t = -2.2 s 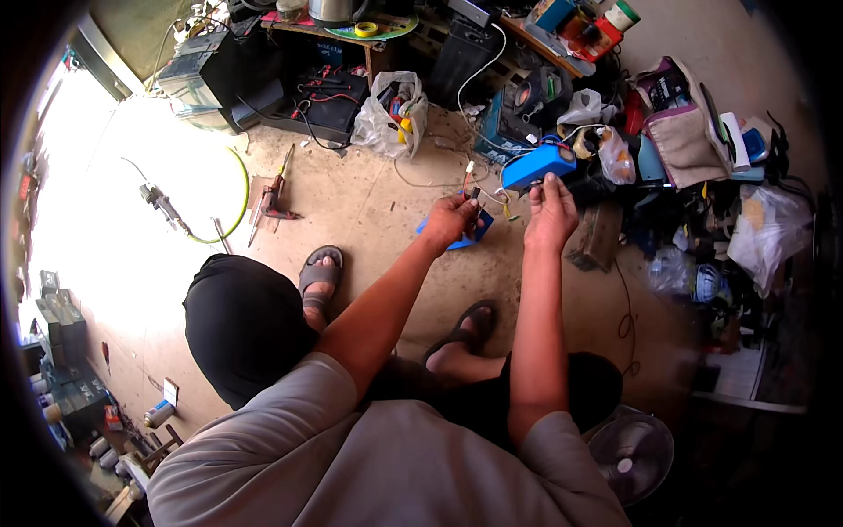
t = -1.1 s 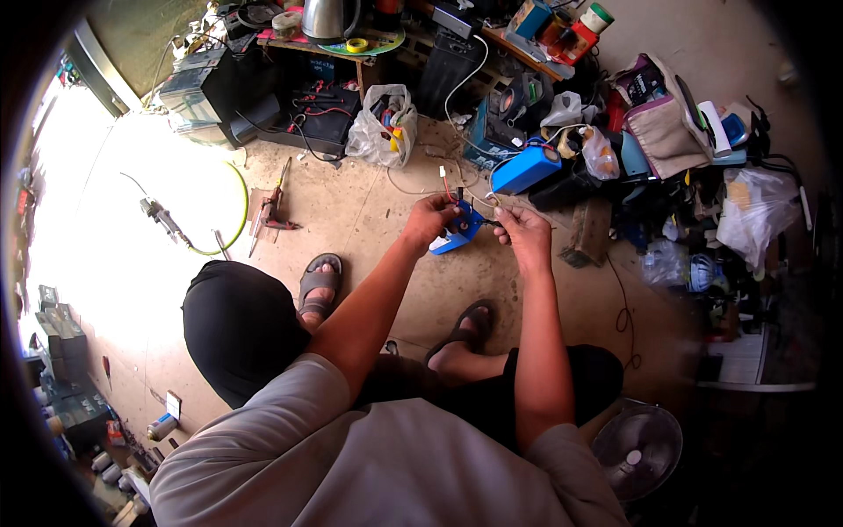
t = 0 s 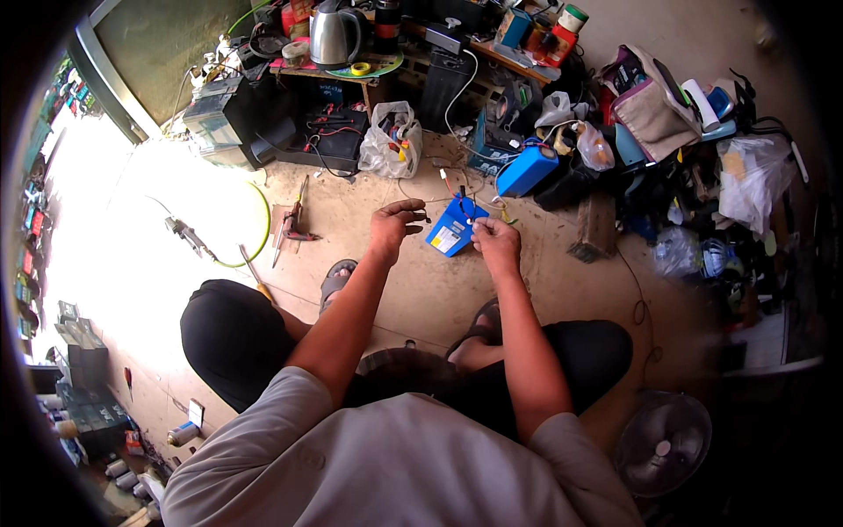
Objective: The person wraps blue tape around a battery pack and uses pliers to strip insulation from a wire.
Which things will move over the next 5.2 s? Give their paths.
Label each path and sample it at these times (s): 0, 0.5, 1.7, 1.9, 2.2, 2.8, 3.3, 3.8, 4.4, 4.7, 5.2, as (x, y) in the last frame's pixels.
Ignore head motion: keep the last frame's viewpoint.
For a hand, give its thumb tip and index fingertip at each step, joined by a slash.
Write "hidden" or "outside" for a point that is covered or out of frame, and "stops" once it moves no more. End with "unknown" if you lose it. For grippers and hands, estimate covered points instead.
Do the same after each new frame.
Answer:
left hand: (413, 214)/(421, 205) (428, 214)/(432, 217) (470, 211)/(472, 209) (466, 208)/(467, 212) (462, 206)/(464, 211) (464, 206)/(468, 209) stops
right hand: (476, 226)/(477, 222) (469, 209)/(471, 204) (479, 212)/(474, 214) (482, 214)/(478, 215) (480, 216)/(478, 219) (479, 219)/(480, 222) (480, 214)/(483, 210) (476, 219)/(478, 212) (482, 211)/(479, 209) (476, 213)/(476, 209) (477, 220)/(477, 209)

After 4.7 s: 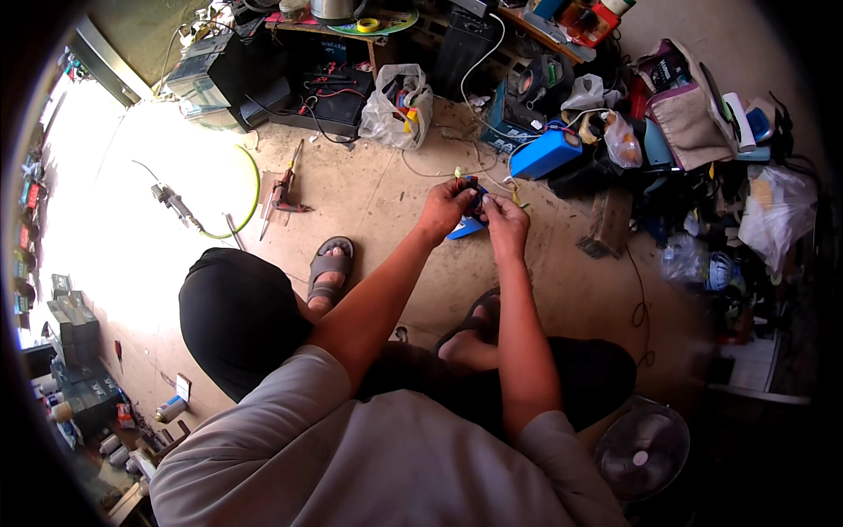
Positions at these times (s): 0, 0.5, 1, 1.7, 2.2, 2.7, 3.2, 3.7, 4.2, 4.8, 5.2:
red and black wires with connectors: (474, 194) (473, 192) (474, 193) (479, 196) (478, 194) (478, 194) (470, 186) (471, 189) (476, 190) (455, 184) (459, 181)
right hand: (486, 200)/(485, 195) (486, 210)/(487, 197) (489, 201)/(489, 197) (494, 196)/(490, 199) (496, 201)/(504, 191) (484, 203)/(486, 197) (482, 202)/(487, 194) (488, 200)/(489, 196) (497, 194)/(494, 196) (564, 196)/(564, 191) (533, 207)/(532, 205)

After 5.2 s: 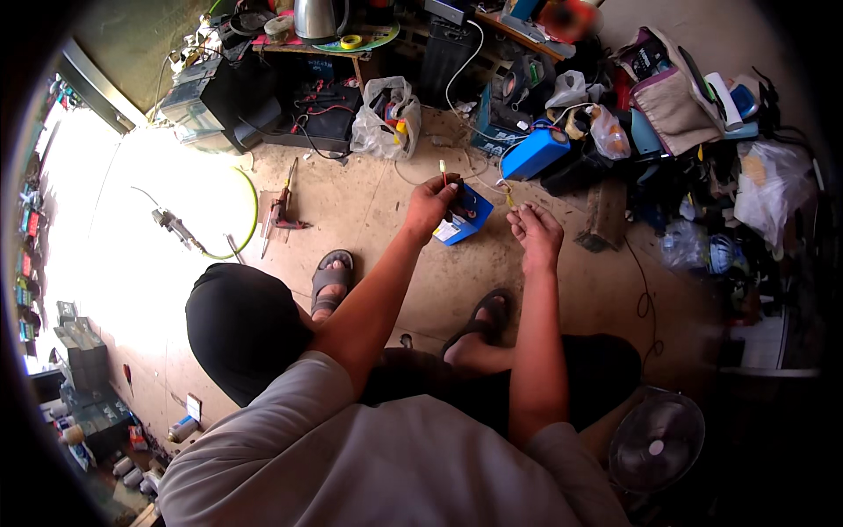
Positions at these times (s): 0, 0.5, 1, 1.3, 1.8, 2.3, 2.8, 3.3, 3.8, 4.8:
red and black wires with connectors: (452, 187) (430, 180) (460, 182) (476, 194) (499, 201) hidden hidden hidden (459, 201) (471, 190)
left hand: (456, 187)/(460, 179) (415, 177)/(424, 175) (450, 163)/(461, 155) (470, 178)/(476, 176) (497, 190)/(503, 192) (522, 208)/(527, 208) (264, 280)/(282, 258) (71, 302)/(78, 307) (284, 58)/(303, 55) (473, 204)/(475, 199)
right hand: (524, 206)/(523, 204) (532, 195)/(530, 190) (552, 166)/(543, 171) (555, 173)/(541, 169) (568, 201)/(557, 204) (539, 206)/(535, 195) (596, 180)/(580, 162) (606, 170)/(595, 150) (565, 154)/(559, 155) (478, 198)/(477, 194)

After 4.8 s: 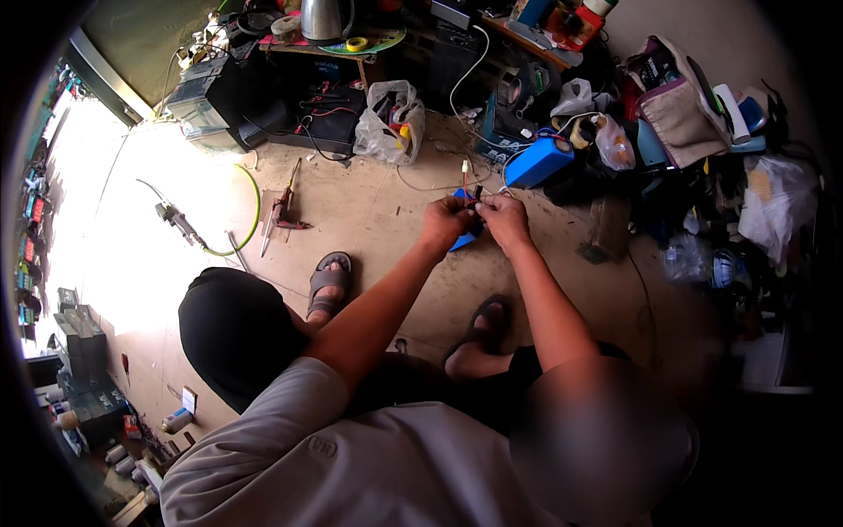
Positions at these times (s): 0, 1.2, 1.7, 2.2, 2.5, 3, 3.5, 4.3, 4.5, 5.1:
blue battery pack with yellow and white label: (462, 231) (445, 211) (444, 213) stops
red and black wires with connectors: (470, 198) (487, 215) (490, 218) (490, 222) (491, 222) (490, 221) stops
left hand: (472, 212)/(474, 206) (482, 220)/(485, 217) stops
right hand: (478, 206)/(477, 202) (493, 226)/(489, 208) (495, 211)/(493, 217) (492, 211)/(491, 218) (493, 210)/(491, 219) (496, 211)/(490, 214) (493, 209)/(491, 221) (493, 206)/(490, 219) (492, 208)/(490, 219) (494, 220)/(495, 220)

